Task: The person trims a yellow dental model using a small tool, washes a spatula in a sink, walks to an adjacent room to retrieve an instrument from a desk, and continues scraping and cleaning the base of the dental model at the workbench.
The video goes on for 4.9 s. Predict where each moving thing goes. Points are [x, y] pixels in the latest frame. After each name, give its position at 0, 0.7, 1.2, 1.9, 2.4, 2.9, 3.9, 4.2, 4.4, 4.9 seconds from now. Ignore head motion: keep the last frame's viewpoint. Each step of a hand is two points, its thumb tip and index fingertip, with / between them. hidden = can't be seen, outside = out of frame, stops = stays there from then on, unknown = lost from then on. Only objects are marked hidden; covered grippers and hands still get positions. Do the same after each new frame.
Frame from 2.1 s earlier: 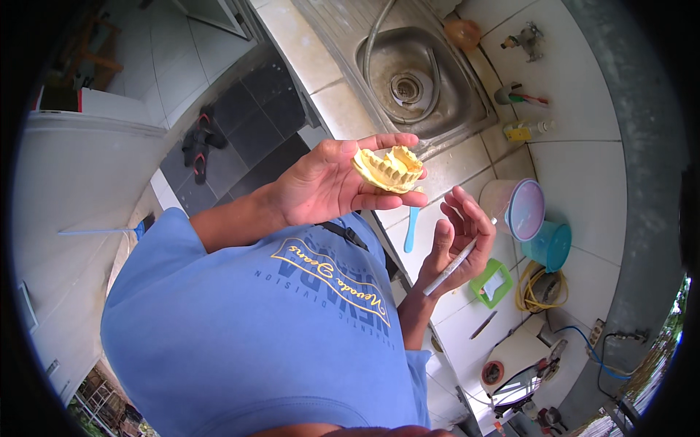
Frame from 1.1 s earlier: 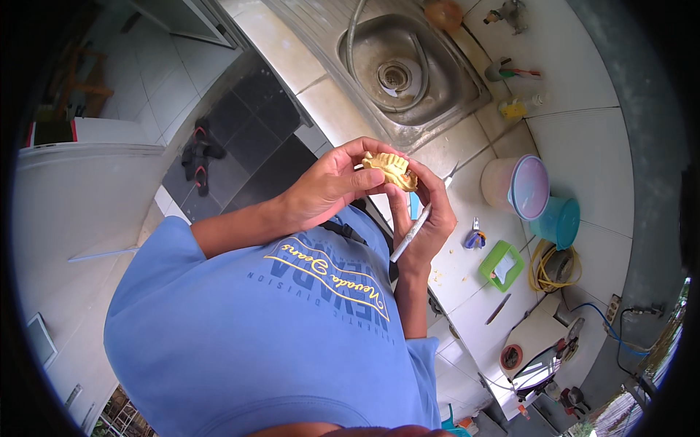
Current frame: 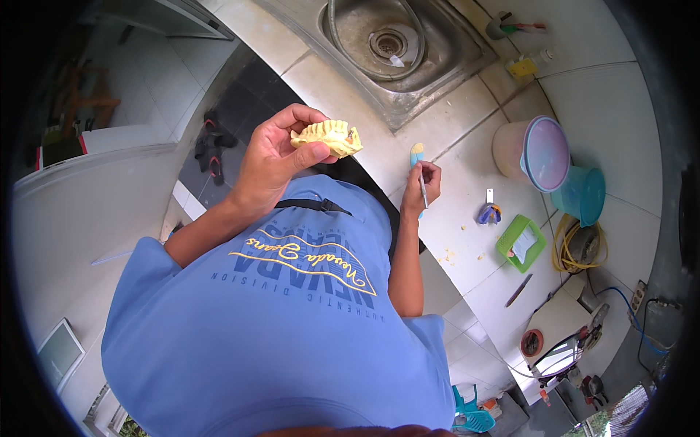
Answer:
yellow dental model: [327, 138] [317, 125] [324, 152] [302, 173] [301, 177] [301, 177] [300, 175] [292, 176] [301, 172] [301, 165]
silver craft knife: [422, 186] [427, 186] [399, 231] [370, 240] [370, 245] [368, 248] [444, 187] [437, 191] [421, 187] [418, 181]
left hand: [325, 148]/[329, 125] [321, 134]/[322, 110] [345, 187]/[350, 132] [332, 217]/[331, 145] [331, 218]/[329, 152] unknown
right hand: [418, 164]/[418, 165] [418, 164]/[419, 166] [376, 197]/[402, 186] [343, 199]/[367, 197] [347, 204]/[365, 202] [349, 206]/[364, 205] [436, 147]/[433, 129] [432, 167]/[433, 168] [419, 166]/[419, 170] [415, 162]/[416, 165]

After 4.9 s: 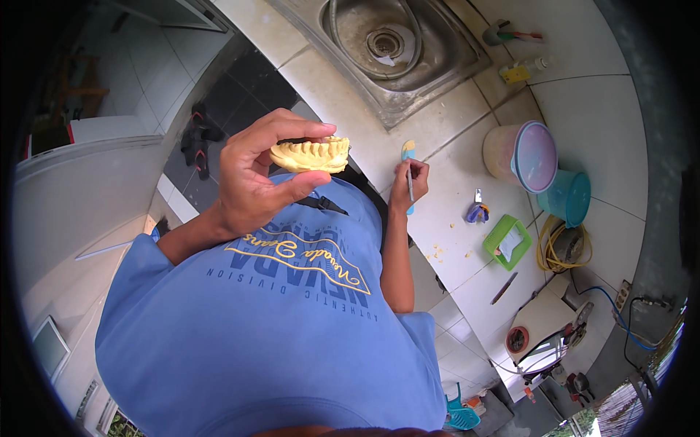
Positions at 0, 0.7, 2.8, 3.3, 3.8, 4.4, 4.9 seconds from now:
yellow dental model: [311, 155] [318, 154] [282, 150] [237, 135] [244, 128] [271, 132] [265, 148]
silver craft knife: [409, 179] [424, 221] [430, 164] [401, 113] [420, 108] [329, 181] [323, 194]
left hand: [328, 179]/[328, 127] [334, 184]/[346, 127] [303, 174]/[302, 114] [244, 141]/[247, 107] [257, 138]/[249, 101] [298, 160]/[274, 107] [294, 175]/[270, 122]
right hand: [406, 161]/[407, 163] [408, 198]/[425, 185] [426, 133]/[422, 123] [395, 102]/[399, 101] [418, 96]/[413, 103] [305, 159]/[334, 149] [299, 173]/[326, 164]

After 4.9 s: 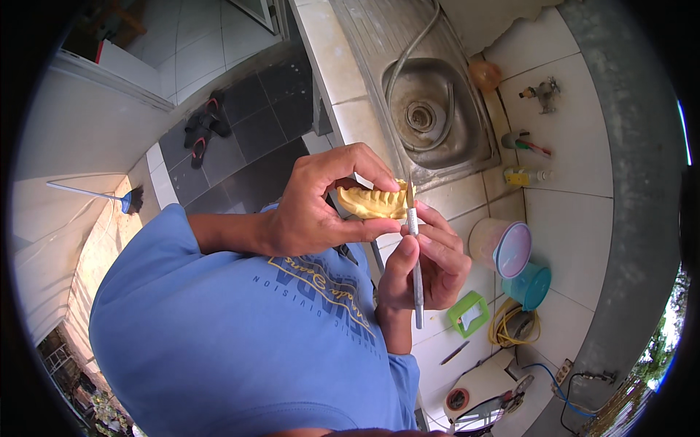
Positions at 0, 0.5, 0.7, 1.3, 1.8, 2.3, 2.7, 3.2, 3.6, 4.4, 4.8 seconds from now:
yellow dental model: [375, 201] [376, 202] [375, 203] [381, 200] [397, 196] [392, 188] [408, 199] [452, 241] [461, 263] [466, 294] [471, 298]
silver craft knife: [416, 255] [416, 260] [413, 259] [463, 260] [437, 237] [426, 224] [432, 240] [468, 306] [474, 318] [472, 328] [472, 331]
left hand: [389, 231]/[391, 186] [391, 235]/[392, 187] [394, 238]/[394, 187] [391, 227]/[391, 183] [389, 190]/[400, 171] [392, 160]/[391, 163] [404, 169]/[415, 175] [454, 237]/[463, 210] [467, 254]/[469, 235] [475, 293]/[475, 276] [481, 309]/[486, 276]
right hand: [400, 233]/[425, 235] [405, 239]/[428, 243] [401, 239]/[422, 241] [466, 269]/[462, 218] [383, 216]/[423, 199] [373, 200]/[412, 191] [388, 208]/[425, 206] [466, 285]/[465, 281] [490, 304]/[464, 300] [459, 310]/[476, 304] [462, 314]/[478, 307]

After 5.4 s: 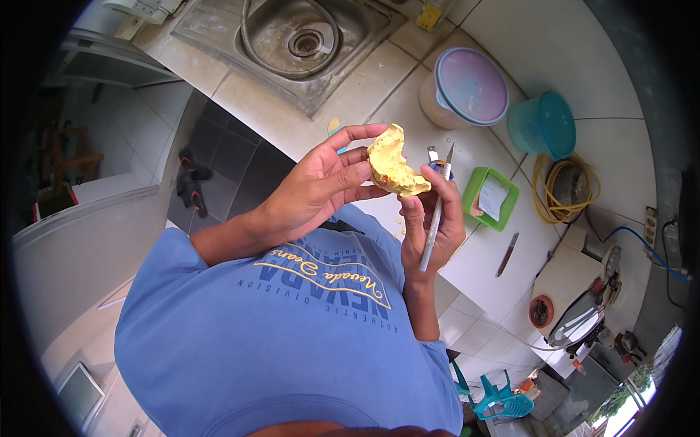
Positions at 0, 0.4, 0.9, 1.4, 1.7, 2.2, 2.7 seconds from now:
yellow dental model: [393, 165] [393, 162] [388, 172] [468, 192] [492, 195] [490, 205] [490, 205]
silver craft knife: [437, 210] [437, 209] [429, 217] [482, 233] [496, 223] [510, 219] [503, 204]
right hand: [402, 193]/[423, 169] [404, 192]/[424, 167] [405, 202]/[412, 183] [478, 210]/[475, 207] [498, 209]/[500, 208] [510, 208]/[517, 201] [503, 204]/[509, 192]

